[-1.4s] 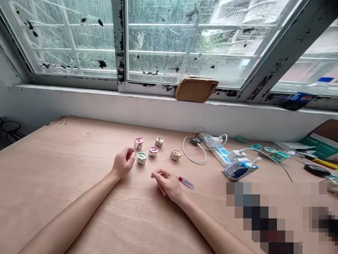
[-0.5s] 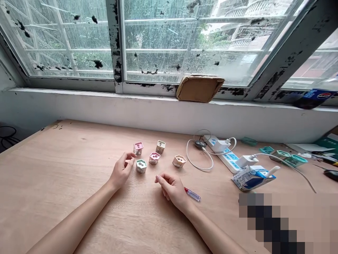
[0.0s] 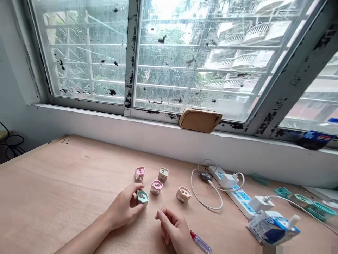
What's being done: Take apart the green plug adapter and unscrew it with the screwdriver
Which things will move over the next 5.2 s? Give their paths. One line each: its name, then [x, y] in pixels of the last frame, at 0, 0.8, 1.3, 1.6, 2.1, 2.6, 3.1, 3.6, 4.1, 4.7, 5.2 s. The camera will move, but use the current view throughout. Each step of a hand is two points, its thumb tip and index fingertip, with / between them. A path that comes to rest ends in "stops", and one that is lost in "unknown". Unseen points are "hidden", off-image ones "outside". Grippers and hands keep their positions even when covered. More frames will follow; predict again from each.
green hexagonal adapter top (sharpener-like): [142, 196] [149, 210] [150, 215] [158, 211] [163, 208] [157, 215] [155, 211] [153, 210] [144, 198] [141, 199] [141, 201]
clear plastic hexagonal casing: [142, 204] hidden hidden [148, 222] stops
screwdriver with red and purple handle: [199, 241] [199, 241] [199, 241] [199, 241] [199, 241] [199, 241] [199, 241] [199, 241] [191, 233] [189, 214] [167, 201]
left hand: [141, 205]/[145, 188] [146, 224]/[156, 195] [147, 233]/[155, 192] [149, 232]/[156, 193] [149, 223]/[152, 192] [158, 230]/[164, 205] [152, 221]/[160, 204] [154, 222]/[157, 203] [144, 205]/[147, 192] [142, 204]/[143, 195] [143, 206]/[144, 196]
right hand: [157, 208]/[156, 220] [151, 220]/[148, 201] [149, 226]/[146, 207] [156, 220]/[157, 203] [160, 216]/[162, 199] [158, 222]/[157, 200] [161, 219]/[159, 200] [159, 218]/[159, 203] [189, 234]/[187, 224] [192, 218]/[192, 212] [169, 202]/[170, 197]

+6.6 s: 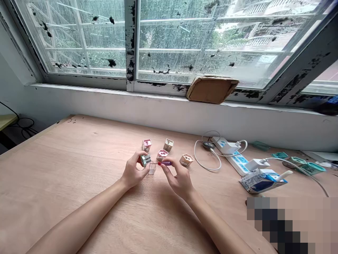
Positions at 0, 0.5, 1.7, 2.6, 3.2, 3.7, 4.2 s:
screwdriver with red and purple handle: [162, 163] [167, 161] [171, 160] stops
right hand: [162, 164]/[162, 162] [170, 161]/[169, 158] stops

